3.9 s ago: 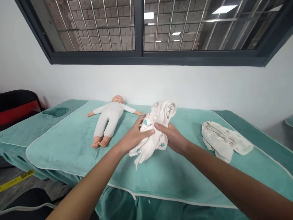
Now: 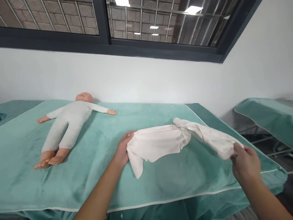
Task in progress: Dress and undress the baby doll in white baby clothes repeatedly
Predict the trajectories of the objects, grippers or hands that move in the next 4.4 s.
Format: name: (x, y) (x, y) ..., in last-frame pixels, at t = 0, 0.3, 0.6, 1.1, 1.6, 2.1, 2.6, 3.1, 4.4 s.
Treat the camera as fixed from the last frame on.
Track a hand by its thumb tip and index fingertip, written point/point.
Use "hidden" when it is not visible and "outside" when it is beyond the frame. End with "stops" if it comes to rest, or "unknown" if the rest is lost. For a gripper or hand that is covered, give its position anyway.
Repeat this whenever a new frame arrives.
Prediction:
white baby shirt: (156, 143) (144, 139) (140, 138) (139, 154) (139, 157) (131, 157) (123, 122) (125, 139) (132, 143)
left hand: (137, 135)/(137, 133) (119, 135)/(119, 130) (136, 154)/(137, 150) (136, 165)/(136, 171) (130, 135)/(130, 134) (127, 129)/(122, 131) (90, 116)/(95, 108) (68, 125)/(80, 113) (122, 133)/(125, 130)

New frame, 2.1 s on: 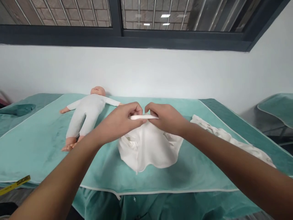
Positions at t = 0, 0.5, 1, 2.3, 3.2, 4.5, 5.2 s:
white baby shirt: (149, 145) (142, 111) (143, 127) (144, 136) (143, 123) (144, 121) (145, 121)
left hand: (144, 119)/(139, 121) (111, 105)/(114, 97) (91, 113)/(100, 103) (134, 126)/(136, 123) (135, 112)/(133, 109) (141, 127)/(142, 122) (140, 126)/(141, 122)
right hand: (151, 118)/(147, 114) (171, 106)/(167, 105) (190, 114)/(183, 111) (150, 126)/(149, 123) (150, 113)/(151, 109) (179, 106)/(180, 108) (182, 112)/(183, 107)

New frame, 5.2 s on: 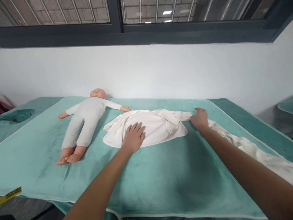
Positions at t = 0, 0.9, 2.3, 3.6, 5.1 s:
white baby shirt: (149, 127) (144, 129) (144, 133) (146, 132) (143, 129)
left hand: (144, 134)/(145, 128) (107, 127)/(109, 125) (116, 146)/(119, 150) (138, 125)/(135, 119) (75, 120)/(80, 122)
right hand: (191, 116)/(191, 110) (170, 145)/(165, 143) (172, 151)/(172, 154) (147, 123)/(151, 116) (101, 118)/(106, 112)

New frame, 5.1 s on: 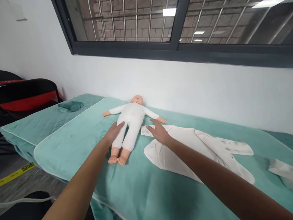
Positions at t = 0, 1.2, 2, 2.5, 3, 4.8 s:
baby doll: (131, 117) (185, 134) (199, 150) (203, 150) (204, 151) (213, 157)
white baby shirt: (195, 150) (195, 150) (174, 156) (171, 154) (171, 150) (208, 161)
left hand: (126, 122)/(126, 124) (174, 127)/(175, 124) (179, 142)/(183, 140) (165, 134)/(164, 132) (159, 128)/(157, 125) (199, 147)/(197, 144)
right hand: (148, 125)/(149, 120) (180, 107)/(177, 109) (169, 130)/(168, 127) (168, 127)/(168, 125) (167, 130)/(169, 129) unknown

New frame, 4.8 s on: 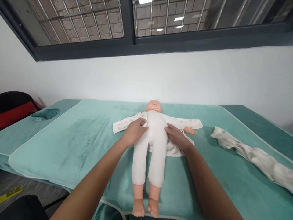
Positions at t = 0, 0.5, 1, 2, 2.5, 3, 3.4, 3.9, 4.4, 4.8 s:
baby doll: (154, 133) (152, 134) (149, 133) (150, 132) (151, 133) (153, 132) (153, 129) (150, 131) (143, 132) (148, 132)
white baby shirt: (158, 137) (144, 133) (144, 131) (140, 131) (141, 132) (141, 133) (166, 141) (168, 140) (169, 136) (174, 134)
left hand: (147, 128)/(147, 126) (121, 139)/(120, 129) (115, 124)/(118, 118) (131, 145)/(132, 140) (134, 146)/(134, 143) (145, 114)/(145, 118) (166, 113)/(170, 110) (167, 117)/(172, 117) (158, 120)/(163, 119) (168, 122)/(169, 116)

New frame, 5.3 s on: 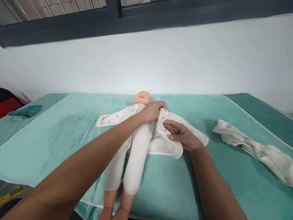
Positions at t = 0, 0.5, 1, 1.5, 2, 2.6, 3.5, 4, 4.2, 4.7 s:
baby doll: (140, 131) (135, 133) (132, 135) (135, 137) (135, 137) (135, 137) (143, 120) (143, 122) stops
white baby shirt: (160, 133) (141, 130) (136, 129) (138, 130) (140, 130) (140, 129) (144, 114) (143, 116) stops
left hand: (161, 113)/(166, 112) (134, 104)/(137, 105) (119, 134)/(121, 131) (111, 135)/(111, 129) (103, 125)/(102, 121) (100, 129)/(102, 120) (129, 117)/(131, 113) (125, 128)/(126, 122) (116, 130)/(117, 124) (126, 136)/(124, 127)
right hand: (168, 137)/(162, 123) (176, 151)/(159, 136) (161, 139)/(155, 128) (163, 163)/(164, 147) (155, 165)/(154, 165) (159, 134)/(159, 132) (157, 111)/(154, 108) unknown

